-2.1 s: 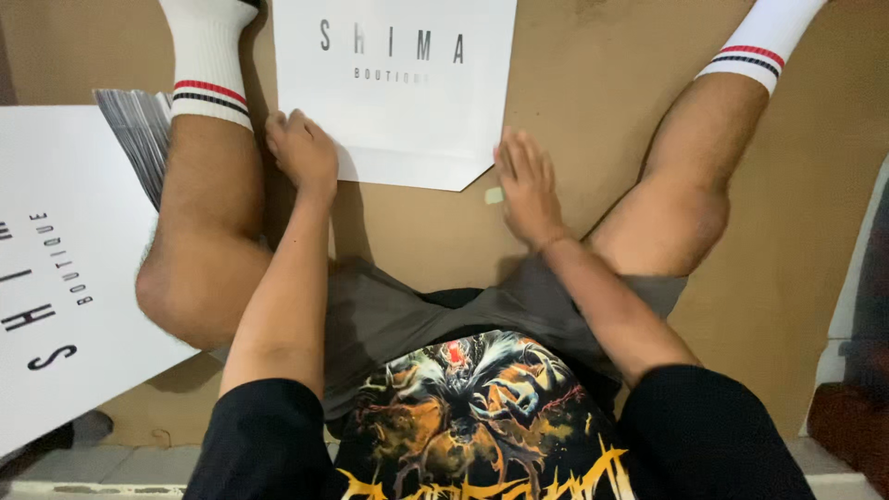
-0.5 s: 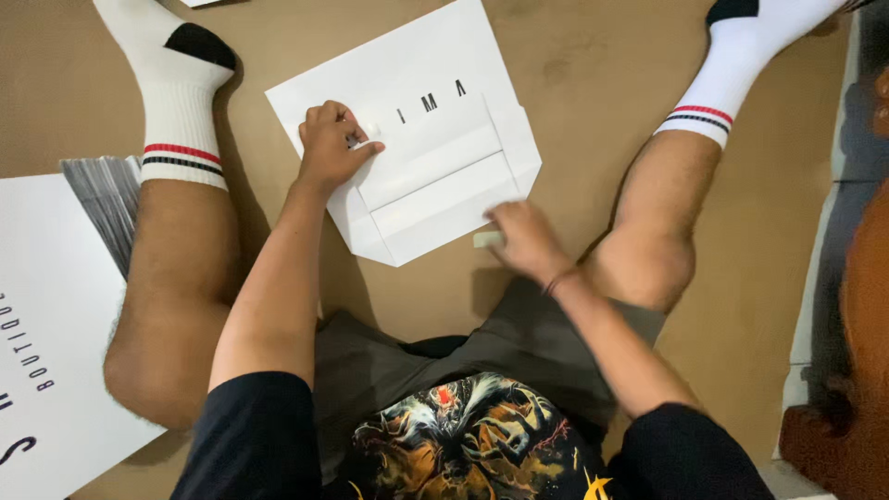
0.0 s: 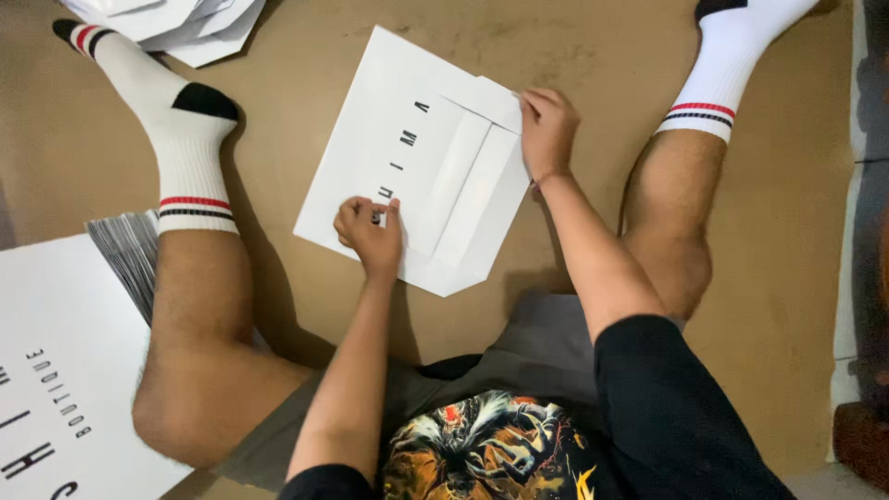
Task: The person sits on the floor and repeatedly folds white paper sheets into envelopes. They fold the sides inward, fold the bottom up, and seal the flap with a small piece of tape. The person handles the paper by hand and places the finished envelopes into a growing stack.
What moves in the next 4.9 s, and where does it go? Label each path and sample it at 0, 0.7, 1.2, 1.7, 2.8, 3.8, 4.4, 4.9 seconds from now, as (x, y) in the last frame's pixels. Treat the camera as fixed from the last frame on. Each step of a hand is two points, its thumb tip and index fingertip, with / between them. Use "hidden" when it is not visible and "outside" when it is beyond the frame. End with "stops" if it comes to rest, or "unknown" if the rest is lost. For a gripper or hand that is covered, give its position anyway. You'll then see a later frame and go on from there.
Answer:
white SHIMA paper bag: (417, 160) (423, 171) (429, 194) (410, 175) (414, 158) (420, 168) (246, 73) (147, 10)
small pale green creasing tool: (521, 97) (420, 286) (571, 169) stops
left hand: (396, 203)/(386, 216) (398, 206)/(389, 211) (401, 218)/(368, 183) (314, 234)/(327, 226) (368, 238)/(347, 217) (334, 206)/(297, 185) (141, 121)/(81, 80) outside
right hand: (522, 101)/(521, 95) (432, 292)/(423, 291) (574, 162)/(572, 153) (513, 204)/(502, 203) (490, 216)/(484, 212) (514, 241)/(509, 188) (507, 213)/(496, 182) (475, 213)/(479, 214)

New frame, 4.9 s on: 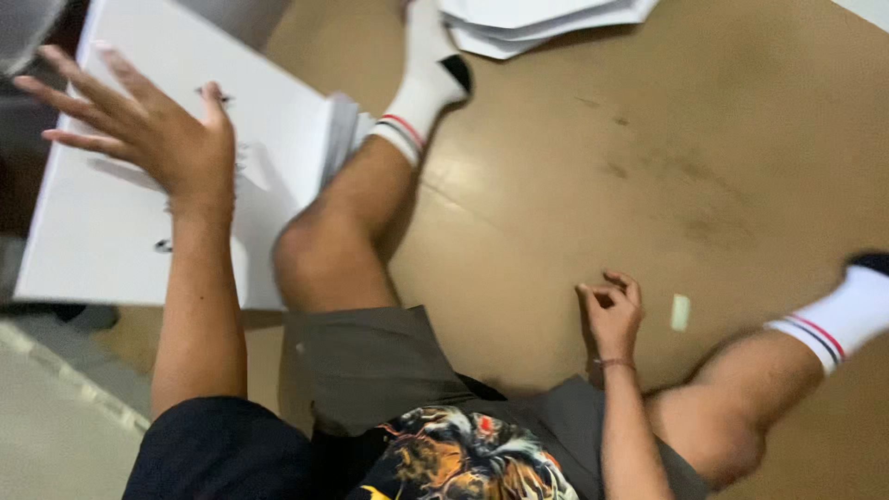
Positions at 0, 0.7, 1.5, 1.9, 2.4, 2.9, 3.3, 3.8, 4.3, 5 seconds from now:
white SHIMA paper bag: (174, 174) (226, 155) (493, 256) (477, 268) (479, 269) (482, 260) (486, 262) (477, 255) (496, 256) (630, 187)
left hand: (228, 78)/(127, 38) (189, 79)/(179, 67) (568, 252)/(591, 219) (585, 270)/(609, 249) (597, 262)/(612, 251) (602, 261)/(618, 250) (605, 268)/(615, 219) (594, 271)/(597, 249) (582, 274)/(593, 264) (723, 386)/(780, 281)
right hand: (587, 285)/(589, 288) (487, 230)/(486, 220) (610, 271)/(625, 256) (620, 267)/(629, 261) (618, 287)/(609, 264) (659, 290)/(652, 283) (632, 249)/(614, 242) (641, 320)/(618, 314) (594, 293)/(618, 284) (704, 320)/(768, 289)

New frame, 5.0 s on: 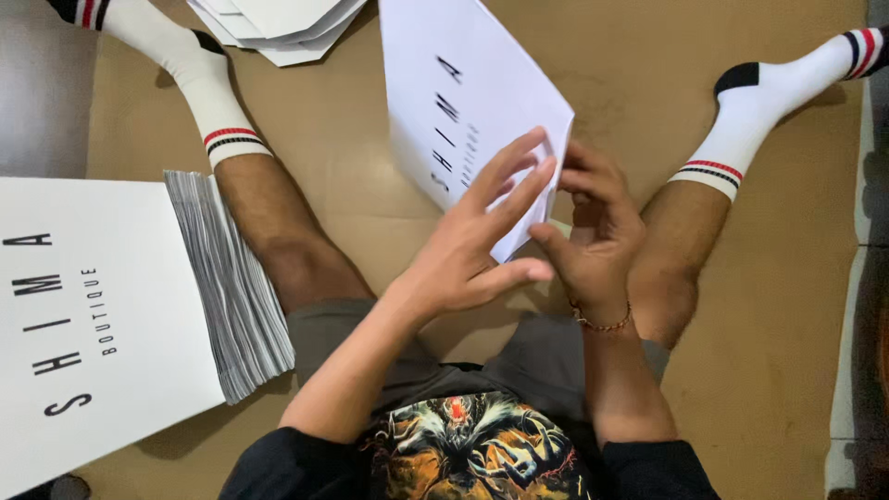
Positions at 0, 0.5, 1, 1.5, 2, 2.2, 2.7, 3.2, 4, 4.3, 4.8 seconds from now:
white SHIMA paper bag: (465, 118) (463, 136) (468, 141) (475, 147) (500, 152) (522, 137) (438, 141) (437, 143) (436, 141) (441, 138) (428, 142)
small pale green creasing tool: (586, 197) (586, 197) (586, 197) (586, 197) (586, 197) (586, 197) (586, 197) (586, 197) (569, 219) (537, 178) (495, 253)
left hand: (550, 276)/(549, 157) (428, 238)/(455, 177) (423, 248)/(394, 224) (433, 241)/(452, 228) (474, 238)/(480, 223) (524, 219)/(502, 129) (505, 204)/(495, 180) (502, 214)/(503, 186) (508, 225)/(499, 185) (526, 228)/(507, 180) (444, 229)/(442, 178)
right hand: (530, 219)/(570, 165) (490, 243)/(511, 220) (527, 230)/(535, 217) (523, 241)/(500, 225) (508, 247)/(496, 214) (546, 208)/(534, 193) (504, 220)/(507, 221) (523, 219)/(518, 215) (560, 228)/(569, 211) (538, 190)/(530, 186) (500, 266)/(483, 259)

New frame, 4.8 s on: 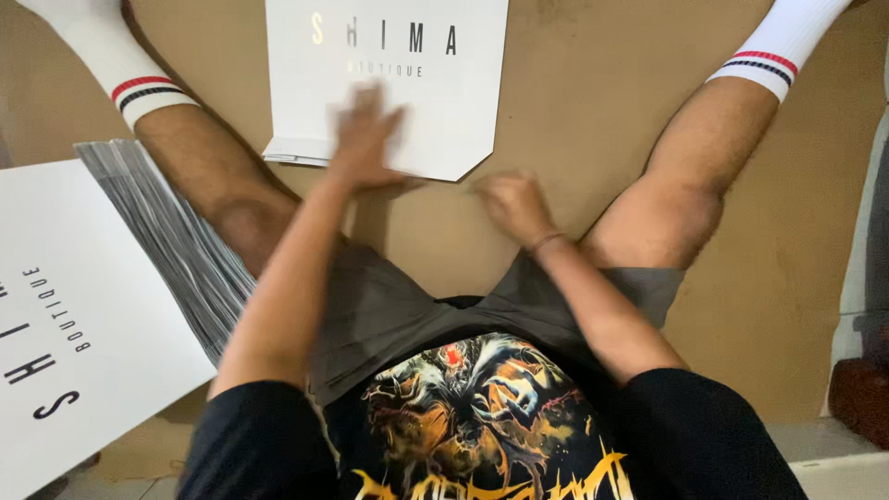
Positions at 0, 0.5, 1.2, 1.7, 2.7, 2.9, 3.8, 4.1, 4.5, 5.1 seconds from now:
white SHIMA paper bag: (383, 62) (423, 79) (389, 88) (389, 88) (383, 93) (387, 87) (425, 50) (471, 41) (405, 40) (423, 62)
small pale green creasing tool: (475, 187) (517, 186) hidden hidden (515, 133) (535, 132) stops
left hand: (420, 166)/(408, 105) (440, 187)/(453, 184) (470, 186)/(424, 114) (462, 166)/(422, 115) (457, 162)/(404, 110) (440, 155)/(400, 118) (416, 192)/(425, 153) (432, 203)/(451, 192) (375, 191)/(342, 171) (403, 182)/(408, 164)
right hand: (486, 200)/(466, 195) (458, 161)/(494, 122) (465, 173)/(478, 168) (467, 167)/(484, 162) (512, 138)/(520, 132) (476, 182)/(477, 166) (491, 177)/(477, 159) (533, 124)/(566, 156) (494, 172)/(480, 145) (478, 172)/(467, 162)

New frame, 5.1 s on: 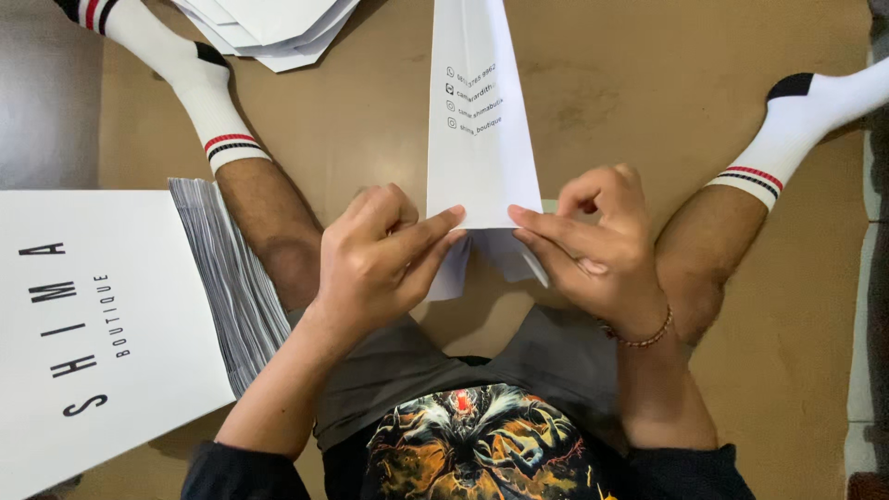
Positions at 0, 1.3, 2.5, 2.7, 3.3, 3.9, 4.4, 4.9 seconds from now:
white SHIMA paper bag: (483, 139) (422, 158) (422, 157) (424, 150) (429, 154) (476, 144) (475, 152) (463, 166)
small pale green creasing tool: (551, 207) (551, 207) (550, 224) (524, 176) (480, 262) (520, 265) stops
left hand: (455, 226)/(461, 213) (498, 214)/(491, 187) (515, 220)/(497, 182) (517, 231)/(494, 179) (497, 197)/(489, 173) (392, 232)/(395, 191) (406, 177)/(394, 169) (446, 173)/(420, 155)
right hand: (517, 224)/(510, 215) (519, 237)/(510, 216) (558, 234)/(558, 215) (532, 190)/(532, 185) (509, 279)/(486, 263) (567, 221)/(546, 192) (550, 182)/(549, 174) (516, 181)/(550, 150)

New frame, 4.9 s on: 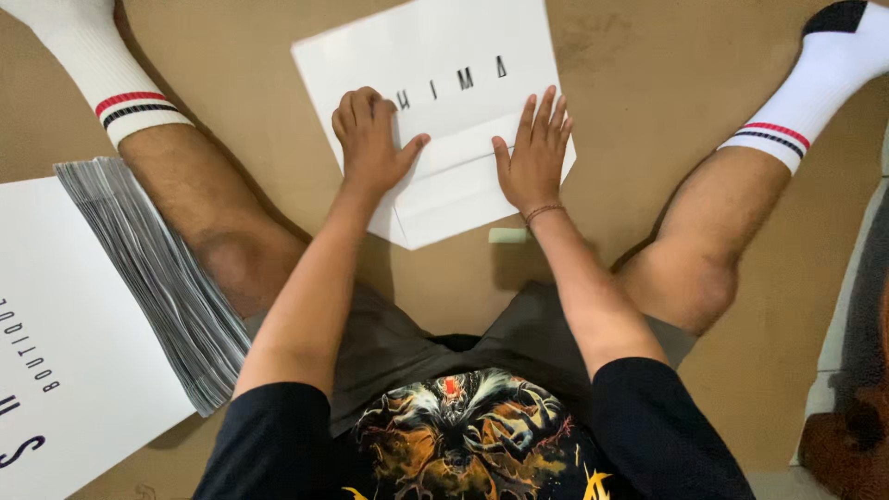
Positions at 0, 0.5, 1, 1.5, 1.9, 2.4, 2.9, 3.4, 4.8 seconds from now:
white SHIMA paper bag: (438, 118) (435, 120) (428, 117) (442, 126) (442, 128) (445, 134) (436, 117) (437, 110) (436, 93)
small pale green creasing tool: (508, 235) (508, 239) (543, 42) hidden hidden hidden (599, 153) stops
left hand: (418, 128)/(384, 107) (408, 135)/(393, 138) (408, 156)/(399, 169) (411, 160)/(401, 171) (452, 189)/(402, 148) (367, 200)/(365, 186) (351, 199)/(348, 170) (361, 230)/(353, 204) (389, 162)/(344, 133)
right hand: (501, 133)/(540, 95) (520, 243)/(504, 229) (548, 53)/(542, 46) (434, 255)/(424, 259) (470, 269)/(452, 253) (557, 129)/(563, 85) (520, 238)/(511, 184) (520, 200)/(533, 188) (532, 168)/(527, 139)

